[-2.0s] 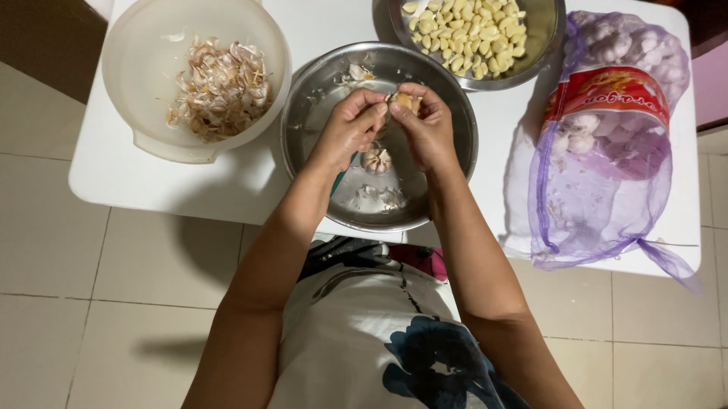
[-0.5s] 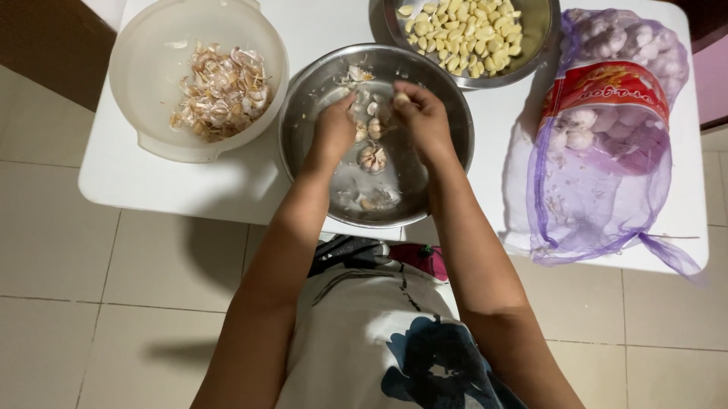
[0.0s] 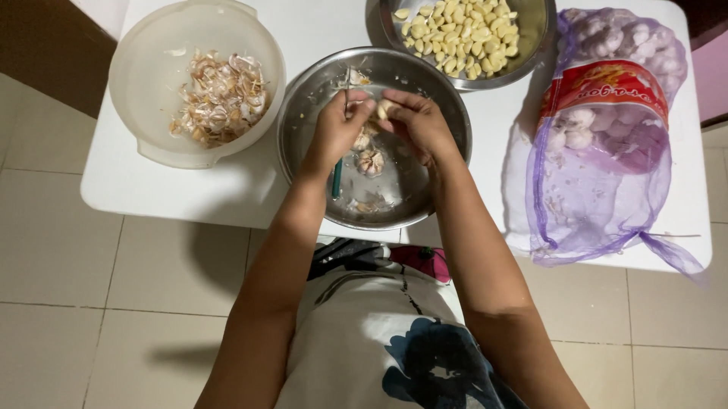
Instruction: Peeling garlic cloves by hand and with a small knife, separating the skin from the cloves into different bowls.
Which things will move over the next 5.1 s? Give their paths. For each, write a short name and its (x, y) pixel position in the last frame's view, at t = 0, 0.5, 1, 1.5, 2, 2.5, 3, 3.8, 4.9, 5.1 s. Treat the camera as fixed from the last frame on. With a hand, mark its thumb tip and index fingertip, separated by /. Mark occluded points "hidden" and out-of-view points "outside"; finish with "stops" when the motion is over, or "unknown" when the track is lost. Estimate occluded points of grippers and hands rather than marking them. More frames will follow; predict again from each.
small knife with green handle: (340, 142) (355, 94) (362, 100) (361, 100) (361, 100) (344, 161) (366, 137) (405, 97) (357, 164) (350, 174)
garlic clove: hidden hidden hidden hidden hidden (394, 104) (422, 88) (417, 85) (404, 92) (403, 92)
left hand: (370, 103)/(363, 97) (378, 117)/(375, 101) (373, 115)/(378, 101) (380, 112)/(382, 97) (383, 120)/(379, 103) (374, 95)/(378, 92) (438, 32)/(436, 51) (403, 105)/(414, 79) (391, 104)/(403, 80) (388, 102)/(399, 79)
right hand: (388, 109)/(384, 94) (384, 101)/(385, 90) (385, 103)/(385, 92) (389, 103)/(387, 92) (387, 104)/(386, 95) (404, 102)/(399, 86) (428, 91)/(430, 78) (415, 96)/(422, 78) (406, 98)/(410, 79) (408, 97)/(409, 78)

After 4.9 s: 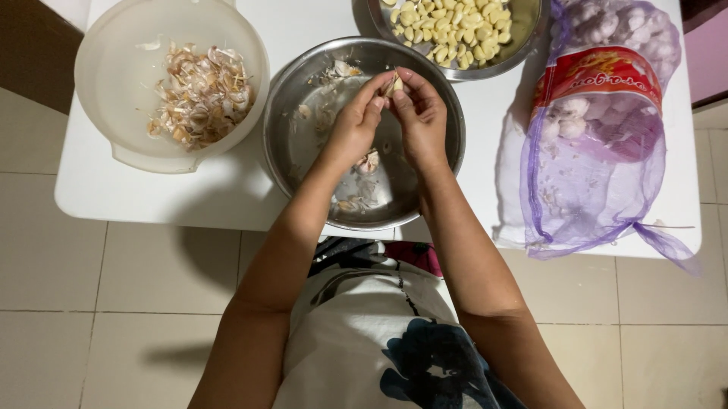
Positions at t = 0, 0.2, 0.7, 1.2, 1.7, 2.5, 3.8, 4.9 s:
small knife with green handle: (347, 162) (340, 173) (384, 90) (381, 91) (380, 92) (338, 161) (395, 96) (389, 95)
left hand: (381, 99)/(393, 73) (378, 97)/(389, 72) (377, 97)/(388, 76) (378, 100)/(388, 79) (374, 99)/(387, 80) (345, 86)/(350, 65) (388, 115)/(393, 78) (377, 109)/(391, 84)
right hand: (396, 92)/(400, 71) (399, 90)/(399, 70) (390, 94)/(395, 72) (391, 94)/(396, 70) (393, 93)/(397, 68) (411, 89)/(403, 77) (403, 88)/(400, 69) (400, 89)/(392, 76)

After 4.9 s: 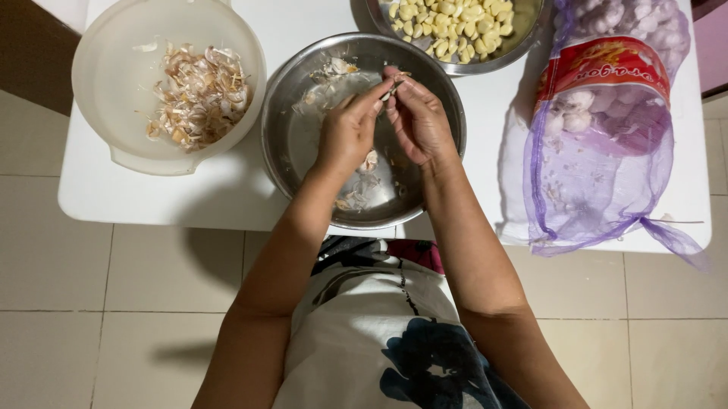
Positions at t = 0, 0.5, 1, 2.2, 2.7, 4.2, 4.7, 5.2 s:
small knife with green handle: (388, 92) (346, 168) (342, 181) (348, 174) (348, 174) (128, 180) (236, 141) (347, 101)
left hand: (376, 106)/(389, 80) (369, 99)/(375, 71) (380, 104)/(381, 69) (375, 101)/(382, 73) (372, 100)/(378, 71) (172, 67)/(170, 76) (177, 95)/(180, 66) (376, 100)/(371, 86)
right hand: (400, 85)/(391, 72) (393, 88)/(394, 70) (395, 86)/(397, 74) (391, 91)/(398, 74) (395, 84)/(396, 73) (400, 62)/(398, 36) (366, 121)/(358, 113) (378, 100)/(374, 88)

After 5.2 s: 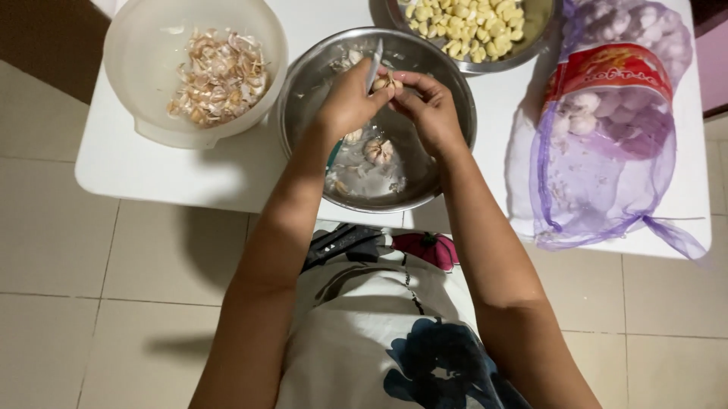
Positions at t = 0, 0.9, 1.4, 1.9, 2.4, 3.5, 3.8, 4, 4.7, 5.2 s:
small knife with green handle: (364, 89) (354, 125) (353, 93) (351, 161) (369, 88) (401, 91) (402, 89) (401, 87) hidden hidden
garlic clove: (387, 85) (407, 89) (410, 86) (390, 92) (395, 100) (411, 81) (412, 82) (409, 82) (401, 83) (406, 86)
left hand: (392, 89)/(388, 76) (375, 78)/(368, 69) (375, 84)/(369, 63) (387, 99)/(386, 85) (378, 103)/(384, 96) (401, 102)/(407, 74) (401, 100)/(406, 78) (401, 97)/(405, 81) (394, 89)/(396, 90) (394, 91)/(400, 88)
right hand: (394, 89)/(391, 77) (412, 79)/(409, 80) (409, 89)/(406, 71) (394, 108)/(393, 81) (402, 102)/(389, 83) (413, 85)/(409, 71) (411, 86)/(407, 74) (409, 86)/(406, 74) (407, 87)/(404, 74) (410, 91)/(412, 72)

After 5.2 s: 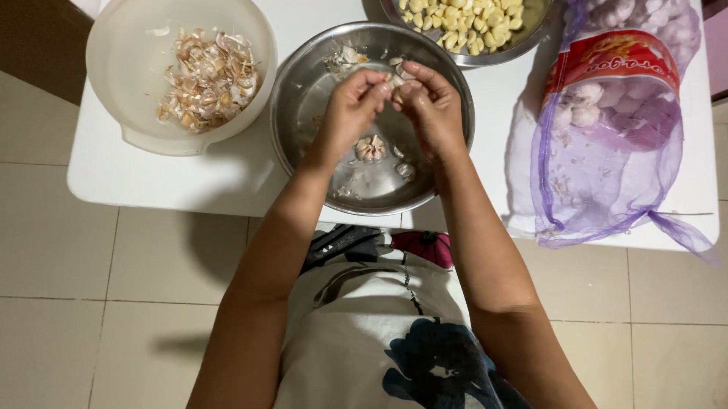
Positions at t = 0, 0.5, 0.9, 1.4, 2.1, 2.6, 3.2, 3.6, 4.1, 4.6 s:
small knife with green handle: hidden hidden (170, 17) (347, 134) (353, 123) (349, 125) (339, 120) (350, 142) (381, 81) (386, 83)
garlic clove: hidden hidden hidden hidden hidden (376, 100) (368, 90) (371, 75) (393, 69) (397, 71)
left hand: (385, 90)/(391, 87) (303, 43)/(309, 44) (167, 25)/(146, 3) (401, 94)/(398, 81) (385, 92)/(383, 95) (377, 89)/(376, 98) (358, 77)/(362, 83) (355, 71)/(362, 82) (382, 95)/(385, 65) (381, 92)/(391, 70)
right hand: (402, 89)/(403, 69) (413, 97)/(407, 76) (405, 90)/(405, 71) (406, 92)/(407, 74) (391, 97)/(391, 84) (389, 95)/(385, 81) (432, 37)/(435, 44) (376, 81)/(370, 64) (396, 77)/(396, 53) (396, 77)/(398, 56)

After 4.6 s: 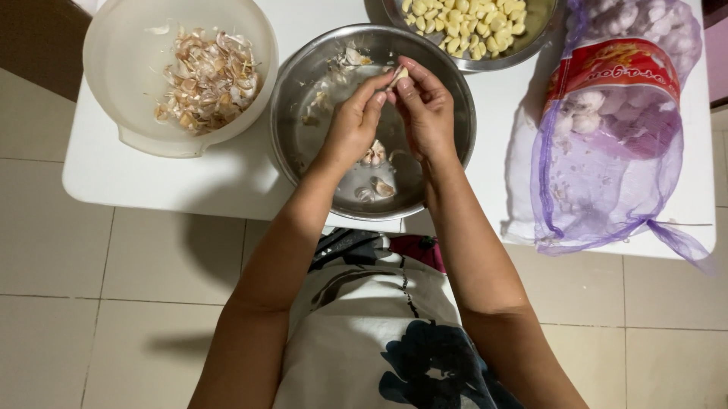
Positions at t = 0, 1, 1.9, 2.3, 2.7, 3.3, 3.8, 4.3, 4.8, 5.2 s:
small knife with green handle: (389, 86) hidden (345, 173) (346, 172) (319, 141) (201, 104) (198, 110) (287, 101) (383, 78) (396, 87)
left hand: (384, 96)/(395, 74) (384, 99)/(394, 76) (374, 92)/(382, 63) (377, 93)/(387, 64) (277, 55)/(301, 56) (183, 79)/(179, 63) (159, 68)/(162, 49) (264, 61)/(287, 33) (386, 92)/(388, 63) (394, 100)/(400, 74)
right hand: (400, 81)/(402, 59) (405, 81)/(409, 67) (406, 88)/(415, 58) (408, 83)/(413, 64) (415, 78)/(417, 53) (416, 42)/(415, 40) (365, 106)/(368, 100) (335, 118)/(328, 106) (405, 64)/(396, 69) (401, 81)/(400, 85)

